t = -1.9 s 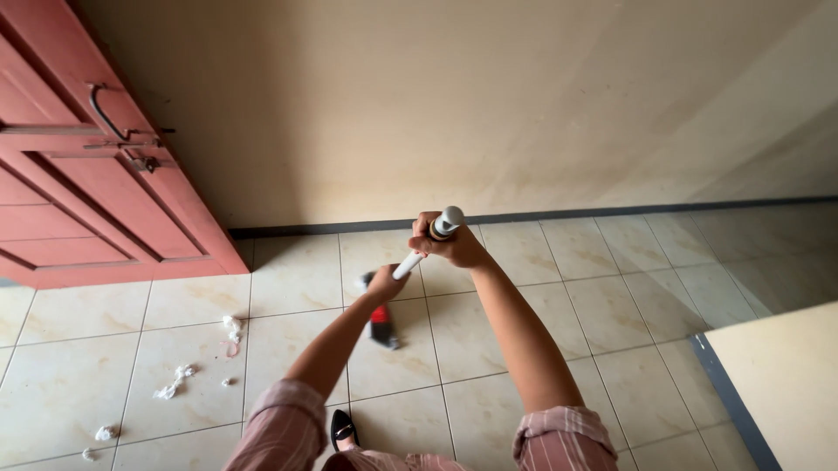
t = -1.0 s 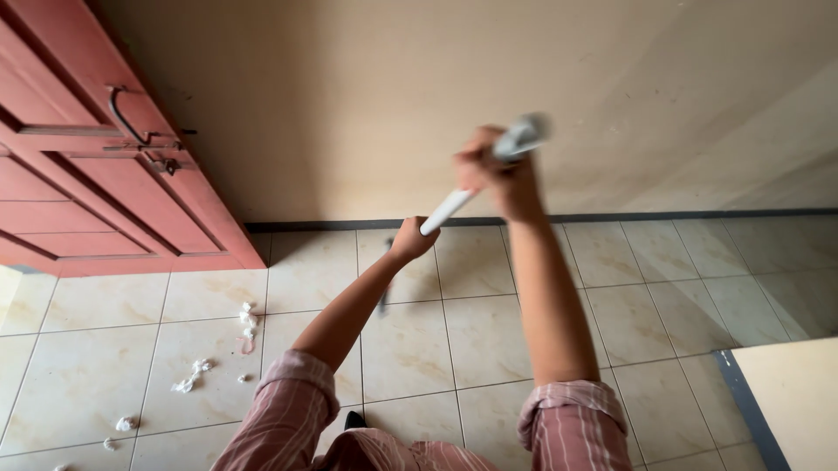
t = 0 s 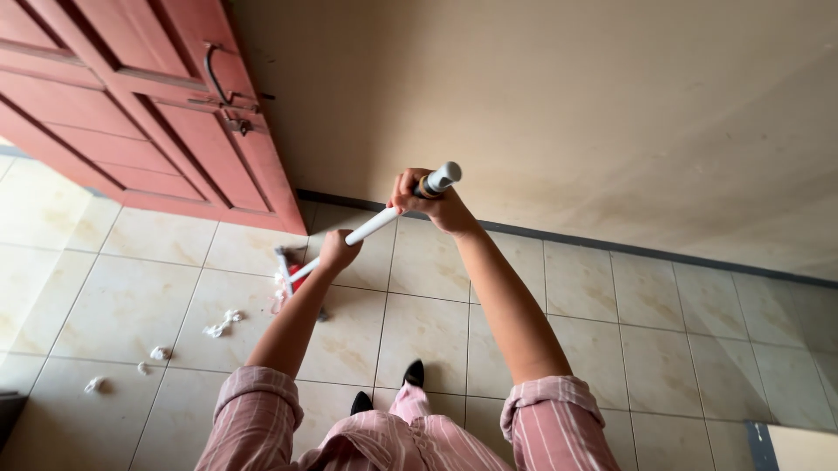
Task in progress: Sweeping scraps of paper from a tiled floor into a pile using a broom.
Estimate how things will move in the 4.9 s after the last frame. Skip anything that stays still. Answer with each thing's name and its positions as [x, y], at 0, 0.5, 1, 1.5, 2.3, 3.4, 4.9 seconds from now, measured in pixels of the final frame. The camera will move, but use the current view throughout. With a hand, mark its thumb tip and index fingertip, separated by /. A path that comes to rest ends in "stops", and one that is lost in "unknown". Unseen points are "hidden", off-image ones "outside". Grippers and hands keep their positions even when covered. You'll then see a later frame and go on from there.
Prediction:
white-handled broom with red head: [351, 239] [386, 192] [356, 187] [279, 191] [258, 213] [159, 242] [163, 208]
left hand: [361, 235]/[358, 238] [398, 193]/[393, 200] [361, 187]/[358, 189] [286, 200]/[284, 202] [267, 214]/[270, 219] [190, 241]/[184, 241] [199, 212]/[196, 212]
right hand: [395, 201]/[414, 200] [418, 100]/[436, 108] [346, 164]/[360, 154] [311, 137]/[324, 139] [263, 161]/[277, 164] [149, 223]/[166, 219] [142, 105]/[155, 90]

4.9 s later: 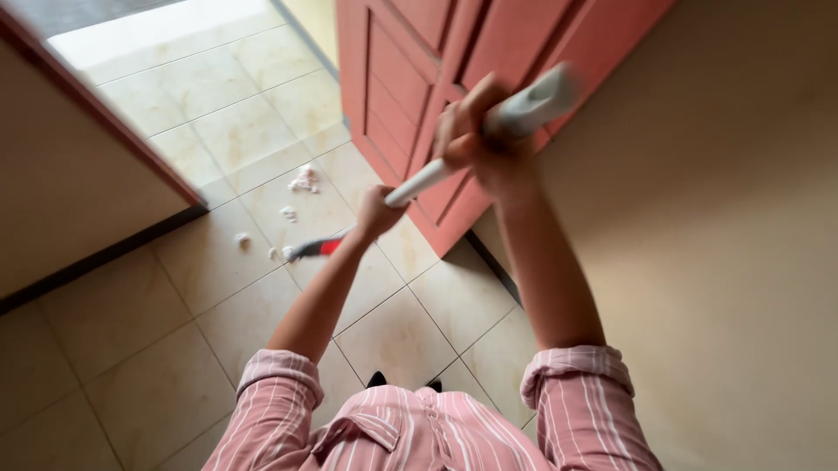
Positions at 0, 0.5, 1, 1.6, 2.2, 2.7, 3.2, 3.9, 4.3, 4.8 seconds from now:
white-handled broom with red head: [393, 199] [288, 270] [251, 254] [209, 323] [155, 327] [86, 359] [114, 359] [122, 312] [111, 373] [177, 286]
left hand: [407, 200]/[405, 199] [315, 257]/[310, 263] [284, 212]/[274, 206] [239, 295]/[237, 311] [189, 275]/[188, 271] [143, 319]/[143, 324] [158, 333]/[160, 341] [179, 279]/[178, 290] [148, 356]/[148, 359] [221, 261]/[217, 261]
right hand: [454, 150]/[468, 136] [257, 196]/[283, 202] [180, 256]/[212, 248] [150, 223]/[174, 224] [51, 346]/[100, 333] outside [35, 315]/[70, 320] outside/[47, 256] [86, 320]/[111, 327] [95, 272]/[134, 283]

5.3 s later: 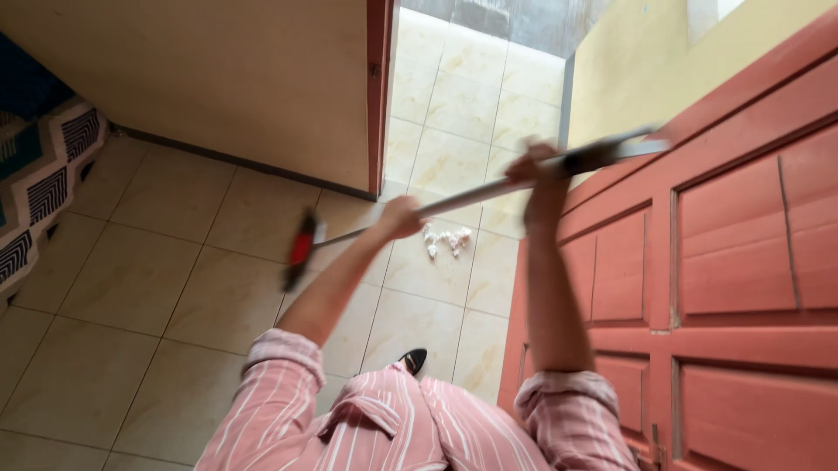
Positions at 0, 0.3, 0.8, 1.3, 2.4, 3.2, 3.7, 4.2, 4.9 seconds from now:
white-handled broom with red head: [419, 213] [320, 230] [421, 205] [475, 250] [483, 219] [550, 250] [592, 250] [619, 306] [661, 322]
left hand: [422, 222]/[415, 225] [327, 230]/[323, 237] [431, 210]/[427, 209] [478, 251]/[470, 257] [492, 214]/[485, 209] [552, 251]/[538, 253] [582, 251]/[578, 247] [608, 307]/[602, 303] [636, 319]/[632, 316]
right hand: [523, 157]/[527, 155] [363, 200]/[364, 214] [427, 162]/[437, 182] [566, 169]/[585, 200] [506, 224]/[511, 220] [588, 227]/[602, 244] [645, 256]/[658, 263] [705, 293]/[709, 310] [799, 348]/[809, 382]

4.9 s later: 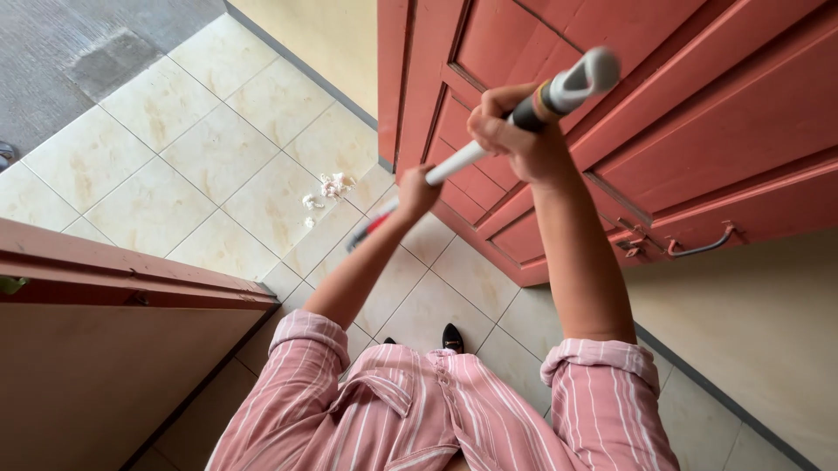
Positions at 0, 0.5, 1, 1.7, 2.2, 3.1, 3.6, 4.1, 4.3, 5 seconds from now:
white-handled broom with red head: [431, 178] [380, 217] [475, 223] [727, 284] [776, 255] [656, 196] [595, 196] [576, 208] [564, 219] [492, 253]
red paneled wooden door: [570, 150] [570, 150] [570, 150] [570, 150] [570, 150] [558, 89] [513, 88] [505, 99] [489, 116] [422, 175]
left hand: [438, 175]/[435, 175] [390, 204]/[384, 209] [475, 208]/[472, 208] [700, 289]/[680, 283] [682, 230]/[679, 223] [625, 147]/[590, 120] [582, 141]/[535, 96] [555, 151]/[513, 104] [534, 166]/[494, 117] [444, 213]/[391, 169]
right hand: [471, 127]/[501, 142] [389, 223]/[403, 224] [594, 229]/[600, 227] outside [835, 185]/[829, 219] [672, 124]/[669, 110] [605, 118]/[605, 106] [576, 128]/[573, 118] [557, 141]/[555, 131] [451, 193]/[444, 185]

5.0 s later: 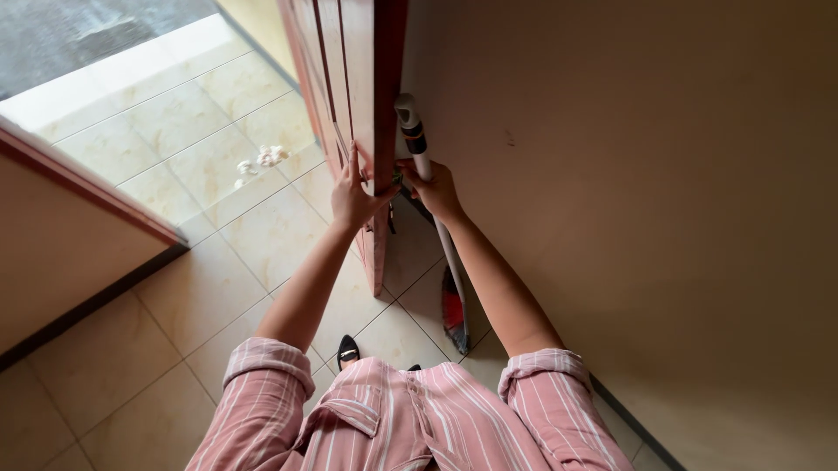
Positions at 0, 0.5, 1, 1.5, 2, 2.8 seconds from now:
white-handled broom with red head: [441, 233] [381, 240] [392, 221] [430, 198] [484, 168] [529, 140]
red paneled wooden door: [354, 124] [263, 142] [250, 131] [306, 116] stops
left hand: [398, 189]/[348, 139] [310, 200]/[275, 160] [296, 183]/[249, 168] [415, 188]/[406, 146] [491, 162]/[479, 158] [532, 145]/[522, 138]
right hand: [404, 168]/[399, 161] [322, 178]/[319, 174] [341, 146]/[341, 150] [400, 97]/[400, 100] [497, 85]/[495, 89] [565, 94]/[569, 113]

